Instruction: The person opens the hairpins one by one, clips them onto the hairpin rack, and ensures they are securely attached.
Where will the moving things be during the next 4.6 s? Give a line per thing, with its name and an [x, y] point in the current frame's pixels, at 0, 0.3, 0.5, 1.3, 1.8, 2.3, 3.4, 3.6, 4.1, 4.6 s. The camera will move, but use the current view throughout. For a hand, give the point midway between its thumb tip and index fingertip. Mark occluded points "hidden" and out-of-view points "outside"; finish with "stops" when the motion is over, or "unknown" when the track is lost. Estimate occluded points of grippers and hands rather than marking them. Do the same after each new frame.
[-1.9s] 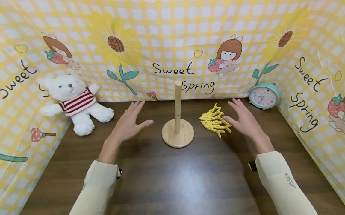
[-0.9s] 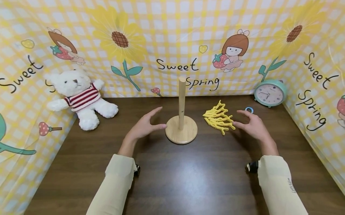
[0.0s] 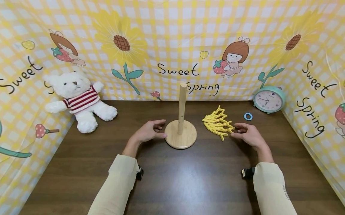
yellow hair clip: [221, 128] [221, 128] [221, 128] [221, 127] [219, 124] [218, 120] [207, 113] [205, 113] [196, 114] [186, 113]
right hand: [226, 129] [225, 130] [225, 130] [224, 128] [223, 124] [223, 118] [214, 114] [212, 114] [204, 114] [196, 113]

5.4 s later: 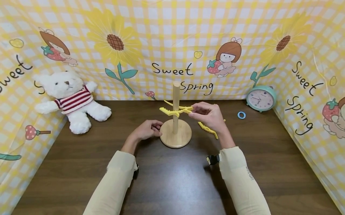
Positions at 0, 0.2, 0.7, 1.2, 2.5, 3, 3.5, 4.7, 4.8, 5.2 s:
yellow hair clip: [208, 130] [208, 130] [208, 130] [208, 130] [208, 130] [208, 130] [209, 130] [206, 120] [204, 116] [206, 108]
right hand: [185, 111] [185, 111] [187, 109] [193, 109] [212, 121] [209, 128] [208, 132] [211, 122] [211, 120] [215, 113]

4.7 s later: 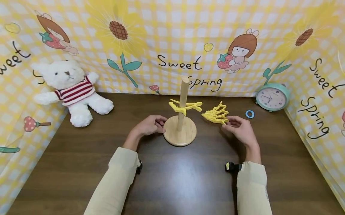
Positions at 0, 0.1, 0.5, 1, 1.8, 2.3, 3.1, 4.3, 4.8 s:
yellow hair clip: [215, 119] [212, 116] [216, 107] [216, 99] [203, 102] [191, 105] [183, 107] [184, 104] [185, 104]
right hand: [218, 121] [218, 119] [223, 112] [224, 104] [213, 103] [203, 105] [195, 107] [194, 103] [199, 102]

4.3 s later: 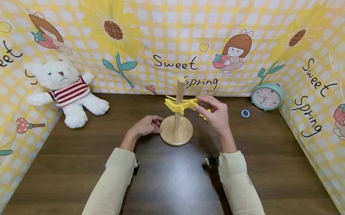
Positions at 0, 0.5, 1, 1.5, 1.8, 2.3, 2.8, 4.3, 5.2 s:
yellow hair clip: [214, 120] [214, 120] [214, 120] [214, 120] [214, 120] [214, 120] [215, 120] [219, 99] [198, 99]
right hand: [191, 102] [195, 102] [209, 105] [221, 112] [220, 118] [220, 119] [218, 122] [225, 98] [207, 97]

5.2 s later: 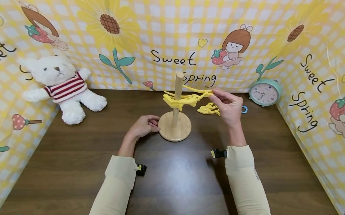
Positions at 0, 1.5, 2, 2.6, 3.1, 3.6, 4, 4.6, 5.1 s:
yellow hair clip: [196, 96] [177, 97] stops
right hand: [206, 94] [189, 98] [190, 95] [201, 91] [212, 94] [214, 101] [212, 106] [212, 111] [211, 111]

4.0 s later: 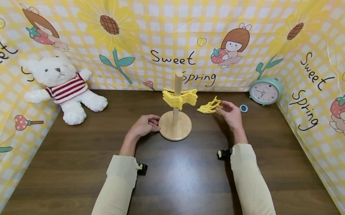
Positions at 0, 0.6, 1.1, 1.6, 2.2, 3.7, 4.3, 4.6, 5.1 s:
yellow hair clip: [209, 110] [210, 111] [209, 110] [206, 105] [204, 96] [190, 94] [181, 96] [177, 97] [177, 94]
right hand: [212, 105] [212, 110] [211, 110] [209, 105] [210, 97] [201, 94] [191, 94] [188, 94] [188, 94]

